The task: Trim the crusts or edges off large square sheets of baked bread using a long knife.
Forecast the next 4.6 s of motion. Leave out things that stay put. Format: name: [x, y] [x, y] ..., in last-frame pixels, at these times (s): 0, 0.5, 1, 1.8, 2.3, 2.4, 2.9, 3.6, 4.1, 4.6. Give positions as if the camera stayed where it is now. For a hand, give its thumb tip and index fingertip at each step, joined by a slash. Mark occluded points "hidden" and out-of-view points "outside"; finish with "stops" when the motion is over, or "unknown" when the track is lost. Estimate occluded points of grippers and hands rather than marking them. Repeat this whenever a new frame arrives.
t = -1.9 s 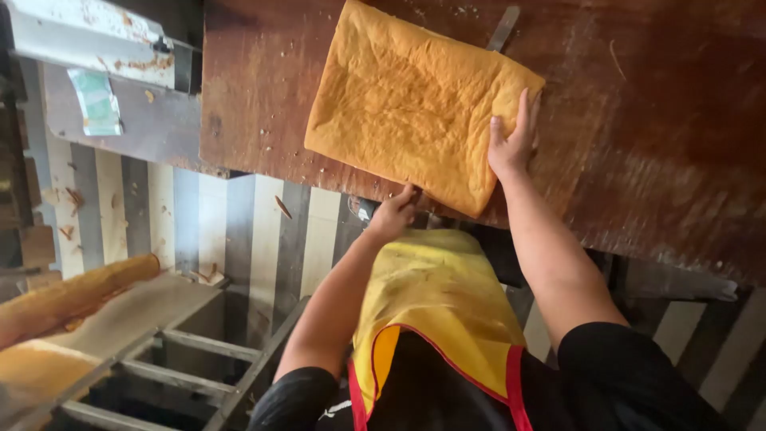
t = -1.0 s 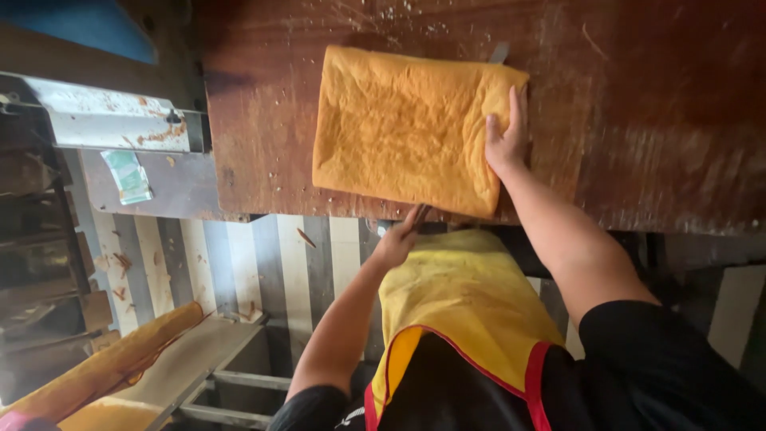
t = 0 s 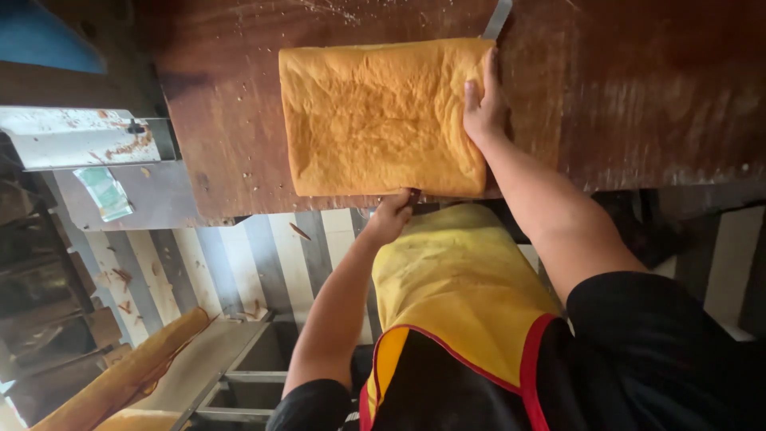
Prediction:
light golden bread sheet: [385, 120] [381, 122] [381, 119] [391, 113] [388, 118] [386, 116] [394, 118] [386, 116] [388, 116] [367, 120]
long bread knife: [497, 22] [499, 36] [499, 52] [504, 67] [500, 90] [496, 88] [497, 122] [494, 141] [424, 198] [568, 141]
left hand: [408, 210]/[413, 192] [397, 209]/[403, 194] [395, 204]/[401, 196] [399, 213]/[406, 191] [405, 214]/[411, 186] [402, 219]/[410, 192] [412, 217]/[420, 189] [406, 225]/[418, 198] [357, 247]/[368, 227] [474, 211]/[492, 196]
right hand: [469, 82]/[492, 50] [469, 82]/[485, 48] [460, 97]/[473, 58] [465, 194]/[465, 152] [463, 192]/[463, 150] [463, 189]/[465, 149] [458, 188]/[486, 160] [467, 186]/[482, 171] [470, 185]/[488, 184] [494, 177]/[541, 164]

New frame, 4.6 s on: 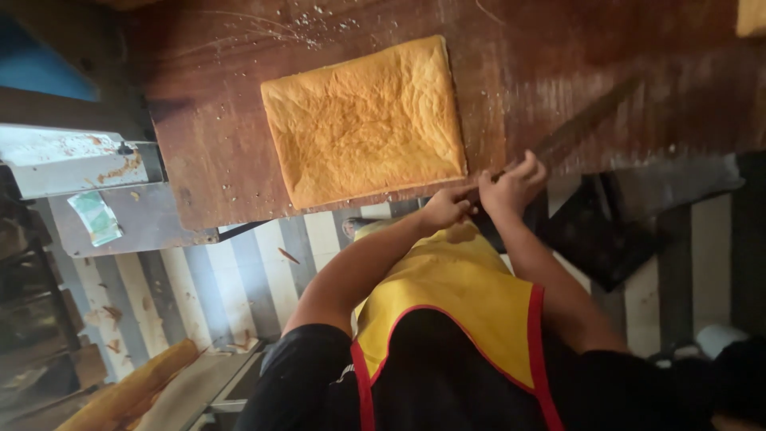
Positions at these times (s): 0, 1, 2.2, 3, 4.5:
light golden bread sheet: [365, 123] [341, 147] [147, 90] [140, 79] [140, 79]
long bread knife: [551, 144] [596, 73] stops
left hand: [469, 204]/[485, 190] [293, 194]/[301, 198] [133, 142]/[110, 144] [380, 123]/[347, 92] [409, 99]/[344, 62]
right hand: [485, 170]/[527, 152] [432, 130]/[432, 132] [344, 88]/[341, 86] [478, 74]/[478, 67] [502, 29]/[502, 14]

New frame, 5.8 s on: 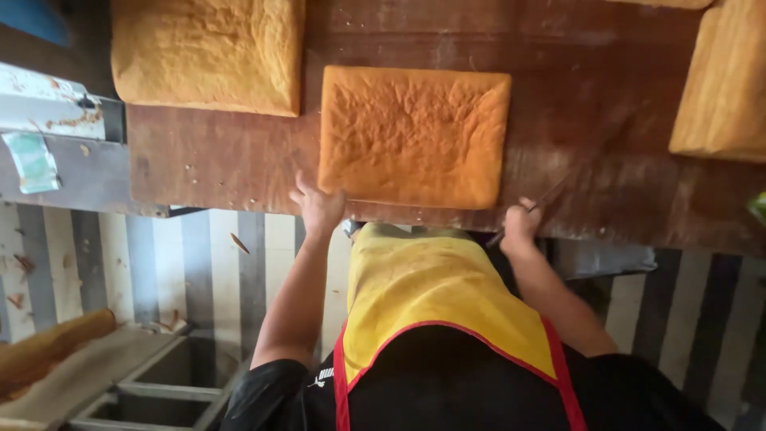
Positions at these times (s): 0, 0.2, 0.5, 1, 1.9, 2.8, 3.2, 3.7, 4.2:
long bread knife: [563, 182] [543, 133] [353, 100] [278, 118] [305, 158] [324, 173] [338, 197] [324, 85] [331, 72]
darker orange-brown bread sheet: [413, 136] [373, 135] [373, 135] [377, 117] [386, 105] [381, 114] [375, 120] [378, 114] [399, 124]
left hand: [343, 192]/[304, 172] [384, 196]/[369, 181] [382, 190]/[377, 197] [312, 186]/[306, 177] [308, 223]/[300, 218] [322, 243]/[316, 222] [332, 253]/[321, 231] [334, 206]/[330, 189] [333, 207]/[329, 190]
right hand: [511, 210]/[520, 195] [465, 206]/[474, 185] [396, 182]/[394, 150] [439, 144]/[451, 134] [440, 133]/[434, 124] [321, 163]/[311, 124] [320, 169]/[311, 129] [314, 171]/[303, 130] [322, 176]/[312, 142]

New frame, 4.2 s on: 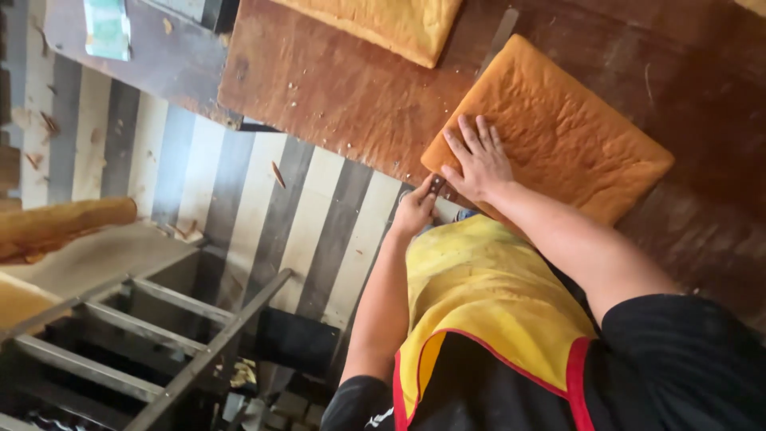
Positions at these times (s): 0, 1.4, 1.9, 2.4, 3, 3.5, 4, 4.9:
long bread knife: [496, 46] [424, 199] [432, 189] [440, 190] [444, 205] [470, 191] [478, 201] [475, 214]
darker orange-brown bread sheet: [547, 141] [551, 149] [548, 140] [552, 132] [554, 136] [573, 154] [572, 154] [564, 151]
left hand: [434, 196]/[434, 174] [414, 223]/[417, 195] [416, 222]/[423, 195] [423, 225]/[431, 197] [425, 245]/[427, 218] [461, 211]/[466, 182] [469, 222]/[475, 194] [459, 246]/[463, 217]
right hand: [445, 167]/[452, 125] [483, 119]/[508, 66] [480, 119]/[503, 64] [483, 111]/[505, 60] [489, 106]/[508, 66] [493, 184]/[500, 148] [488, 183]/[498, 145] [484, 176]/[496, 140]

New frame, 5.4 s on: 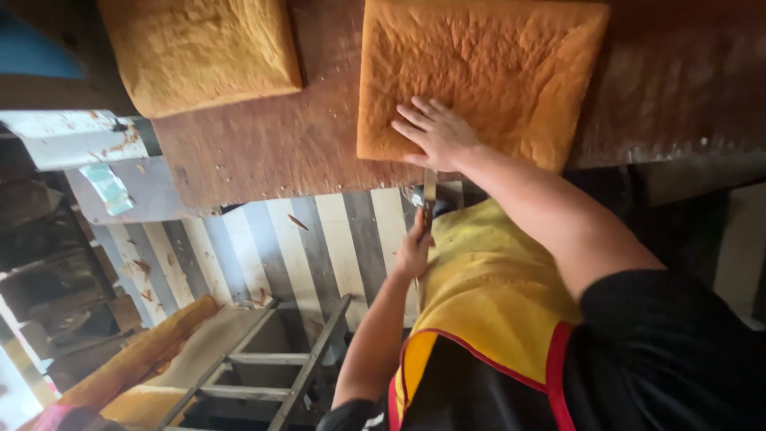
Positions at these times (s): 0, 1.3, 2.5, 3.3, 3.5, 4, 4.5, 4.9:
long bread knife: [430, 186] [442, 170] [452, 178] [422, 195] [431, 192] stops
darker orange-brown bread sheet: [476, 81] [452, 78] [454, 85] [416, 106] [417, 106] [421, 100] [416, 104] [414, 108]
left hand: [428, 237]/[420, 208] [451, 196]/[443, 168] [445, 220]/[444, 187] [428, 208]/[414, 188] [434, 209]/[422, 184] [435, 216]/[426, 192] [429, 231]/[423, 203] [429, 218]/[422, 190]
right hand: [404, 157]/[395, 116] [431, 159]/[414, 133] [422, 151]/[410, 130] [484, 92]/[515, 37] [488, 76]/[518, 23] [497, 67]/[525, 16] [502, 59]/[527, 16] [496, 57]/[523, 13]

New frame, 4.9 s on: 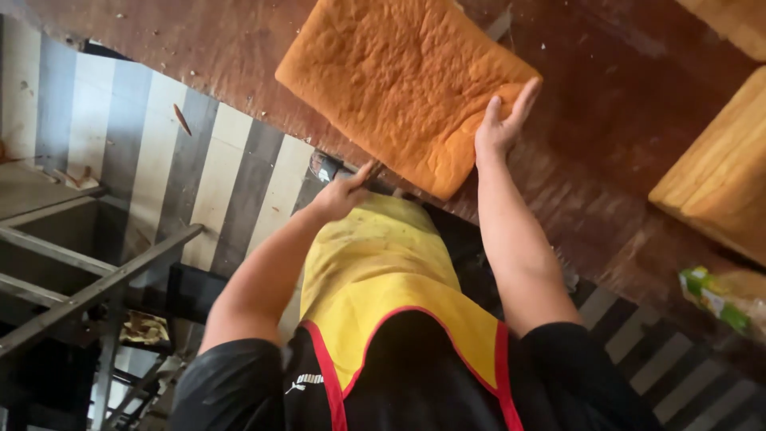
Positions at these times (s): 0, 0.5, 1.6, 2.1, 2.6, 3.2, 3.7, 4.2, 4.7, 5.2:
long bread knife: [376, 169] [366, 177] [529, 60] [513, 75] [364, 183] [359, 160] [365, 159] [379, 180] [537, 143] [538, 162]
darker orange-brown bread sheet: [407, 86] [400, 89] [419, 94] [430, 108] [436, 121] [442, 100] [452, 95] [451, 104] [487, 137] [482, 145]
left hand: [360, 192]/[368, 163] [344, 205]/[355, 173] [378, 179]/[393, 163] [361, 190]/[374, 181] [342, 198]/[361, 177] [345, 173]/[369, 151] [416, 184]/[426, 180] [420, 210]/[434, 202] [372, 196]/[398, 175] [398, 206]/[423, 194]
right hand: [496, 94]/[535, 76] [502, 93]/[535, 83] [507, 101]/[538, 90] [502, 116]/[534, 99] [506, 123]/[533, 103] [455, 181]/[492, 154] [468, 168]/[502, 141] [468, 165]/[504, 135] [489, 209]/[524, 194] [487, 209]/[517, 196]

